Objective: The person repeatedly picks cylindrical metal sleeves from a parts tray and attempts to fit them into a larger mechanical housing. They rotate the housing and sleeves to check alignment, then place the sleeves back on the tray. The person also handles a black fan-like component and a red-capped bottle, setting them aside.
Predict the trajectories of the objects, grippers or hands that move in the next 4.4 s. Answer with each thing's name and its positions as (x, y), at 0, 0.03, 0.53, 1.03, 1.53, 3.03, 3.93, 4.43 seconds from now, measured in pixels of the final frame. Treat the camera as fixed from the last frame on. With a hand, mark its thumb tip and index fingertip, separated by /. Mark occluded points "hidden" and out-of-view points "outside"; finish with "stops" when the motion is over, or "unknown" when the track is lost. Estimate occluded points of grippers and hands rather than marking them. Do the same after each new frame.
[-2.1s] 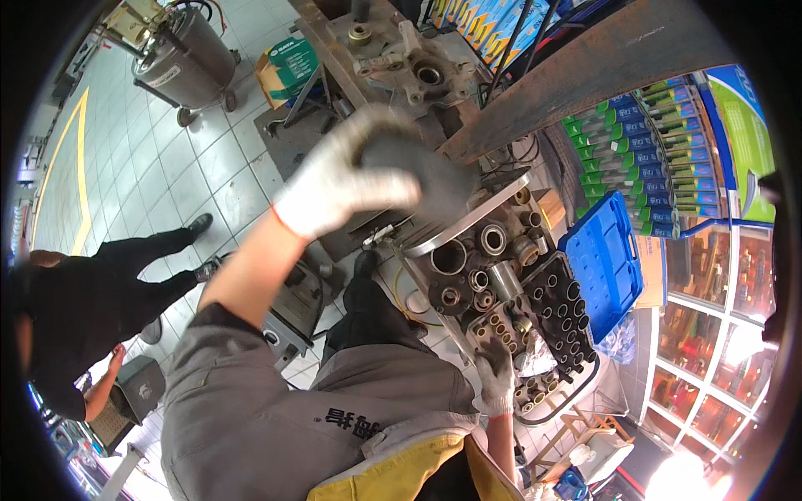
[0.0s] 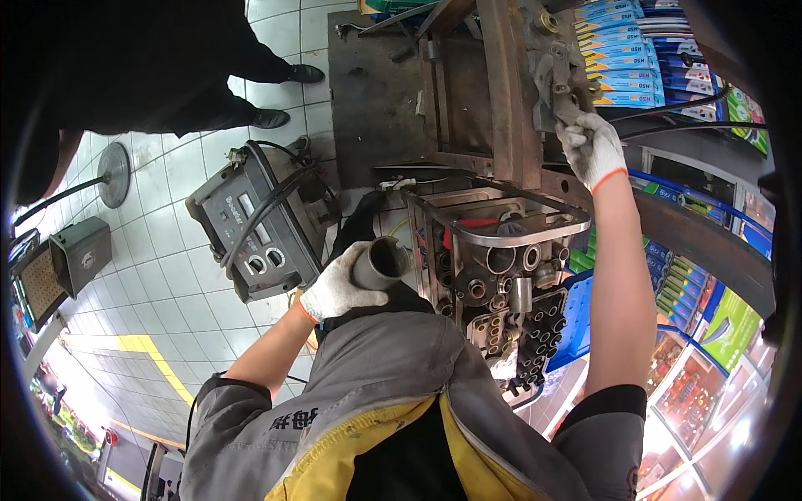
dark grey cylindrical metal sleeve: (380, 264) (381, 262) (441, 214) (540, 303) (566, 387) (549, 327) hidden hidden
steering knuckle housing with dust shield: (555, 80) (558, 83) (576, 249) (598, 338) (591, 405) (457, 435) (334, 411) (419, 426)
left hand: (386, 300)/(377, 244) (386, 299)/(377, 243) (433, 258)/(435, 172) (497, 321)/(548, 255) (534, 395)/(593, 361) (541, 349)/(545, 307) (554, 295)/(571, 283) (552, 292)/(564, 292)
right hand: (576, 116)/(577, 118) (580, 122)/(580, 124) (585, 356)/(549, 322) (581, 416)/(563, 375) (564, 445)/(561, 409) (409, 439)/(409, 428) (285, 412)/(281, 405) (372, 431)/(370, 423)

